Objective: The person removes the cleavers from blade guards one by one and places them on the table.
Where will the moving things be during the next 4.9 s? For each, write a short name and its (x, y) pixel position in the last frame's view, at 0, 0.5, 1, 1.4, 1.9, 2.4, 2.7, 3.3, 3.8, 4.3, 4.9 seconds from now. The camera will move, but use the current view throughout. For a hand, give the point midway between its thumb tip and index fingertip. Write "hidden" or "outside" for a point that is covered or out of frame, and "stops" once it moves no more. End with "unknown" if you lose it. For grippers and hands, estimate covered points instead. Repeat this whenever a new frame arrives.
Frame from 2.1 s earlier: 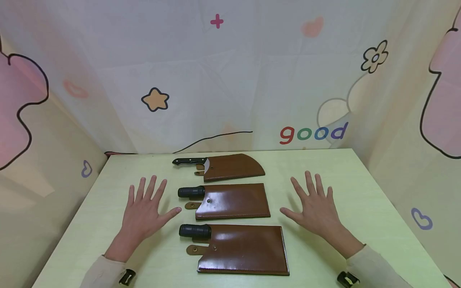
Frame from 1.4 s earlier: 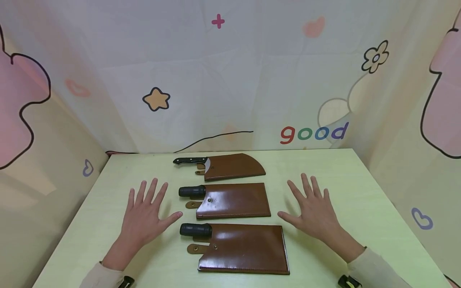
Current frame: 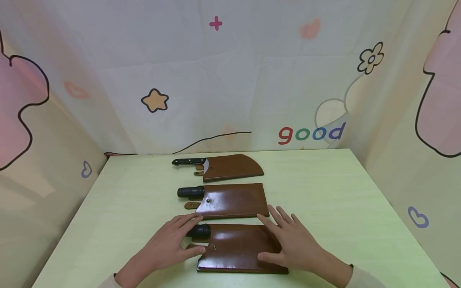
left hand: (208, 225) (207, 228) (208, 226) (206, 228) (205, 226) (206, 227) (206, 226) (204, 226) (204, 225) (201, 225) (194, 223)
right hand: (258, 228) (256, 239) (258, 242) (259, 241) (259, 239) (259, 238) (259, 238) (258, 238) (258, 238) (260, 237) (265, 237)

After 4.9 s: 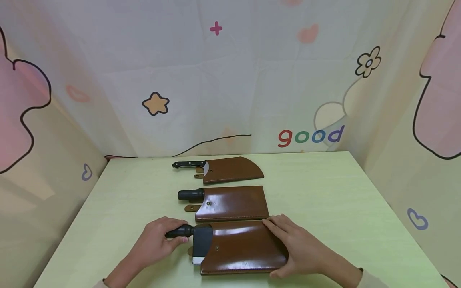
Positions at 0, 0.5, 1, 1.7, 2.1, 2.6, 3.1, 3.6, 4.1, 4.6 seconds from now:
large black-bladed cleaver: (198, 239) (196, 241) (194, 241) (192, 240) (191, 241) (190, 241) (182, 242) (177, 247) (177, 252) (177, 253)
large rectangular brown leather blade guard: (249, 247) (253, 246) (259, 244) (264, 241) (267, 242) (273, 241) (283, 241) (287, 245) (288, 251) (288, 253)
left hand: (194, 225) (190, 224) (184, 223) (178, 223) (175, 223) (169, 224) (161, 226) (157, 230) (157, 233) (158, 236)
right hand: (266, 239) (269, 238) (275, 236) (280, 234) (282, 235) (288, 235) (298, 236) (302, 239) (302, 243) (300, 244)

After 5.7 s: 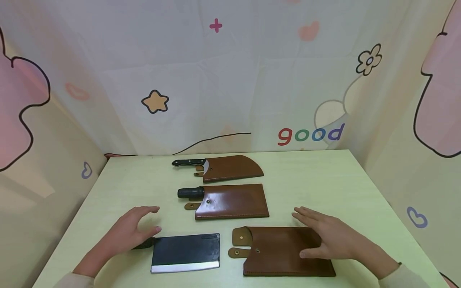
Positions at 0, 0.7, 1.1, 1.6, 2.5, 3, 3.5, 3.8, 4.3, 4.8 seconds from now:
left hand: (168, 213) (191, 185) (198, 184) (203, 188) (201, 191) (201, 189) (203, 186) (203, 187) (202, 188) (200, 187)
right hand: (293, 227) (268, 198) (256, 194) (250, 196) (251, 198) (253, 195) (254, 193) (255, 194) stops

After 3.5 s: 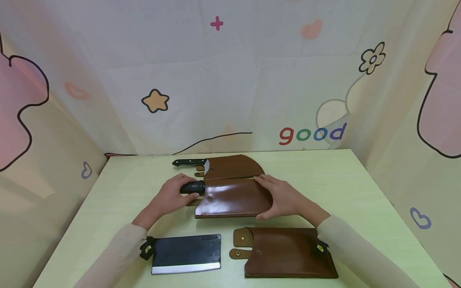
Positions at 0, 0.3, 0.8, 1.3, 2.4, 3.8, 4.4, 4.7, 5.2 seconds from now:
medium black-bladed cleaver: (194, 187) (193, 189) (193, 190) (194, 190) (199, 196) (190, 199) (186, 200) (182, 206) (181, 212)
medium rectangular brown leather blade guard: (233, 198) (233, 199) (233, 200) (237, 201) (243, 201) (261, 201) (274, 198) (279, 200) (283, 202)
left hand: (203, 186) (204, 187) (203, 188) (200, 187) (195, 187) (176, 187) (165, 189) (162, 194) (162, 198)
right hand: (256, 193) (256, 194) (257, 195) (259, 196) (264, 196) (281, 196) (292, 195) (297, 196) (300, 197)

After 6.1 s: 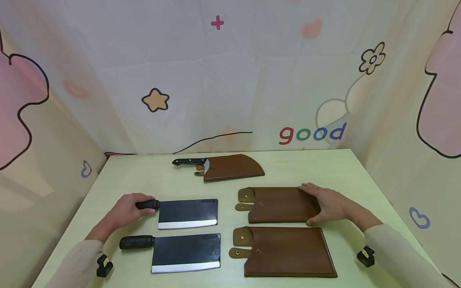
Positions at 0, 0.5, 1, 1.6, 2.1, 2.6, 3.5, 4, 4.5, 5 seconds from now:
silver cleaver with riveted black handle: (191, 162) (191, 162) (191, 162) (191, 162) (191, 162) (194, 161) (198, 155) (200, 154) (202, 157) (204, 161)
curved brown leather blade guard: (233, 167) (233, 167) (233, 167) (233, 167) (233, 167) (232, 167) (235, 161) (236, 160) (238, 162) (243, 161)
left hand: (163, 201) (164, 197) (178, 173) (186, 161) (191, 159) (194, 161) (195, 155) (198, 154) (195, 156) (188, 155)
right hand: (300, 200) (295, 192) (278, 177) (257, 167) (247, 165) (243, 166) (248, 161) (252, 161) (253, 162) (257, 163)

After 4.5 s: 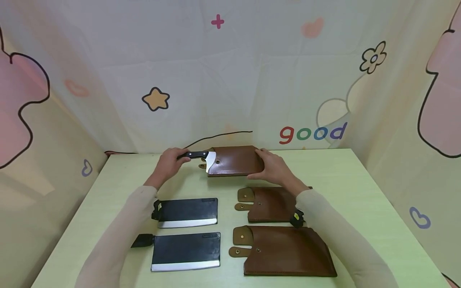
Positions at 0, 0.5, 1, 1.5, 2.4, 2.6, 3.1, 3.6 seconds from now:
silver cleaver with riveted black handle: (202, 156) (204, 160) (203, 160) (202, 160) (195, 161) (191, 163) (187, 175) (186, 178)
curved brown leather blade guard: (238, 161) (243, 161) (249, 160) (253, 161) (265, 160) (268, 162) (269, 167) (268, 168)
left hand: (196, 155) (188, 155) (183, 155) (180, 156) (165, 157) (162, 158) (160, 169) (160, 170)
right hand: (253, 162) (257, 162) (262, 162) (266, 162) (278, 162) (280, 163) (281, 166) (280, 167)

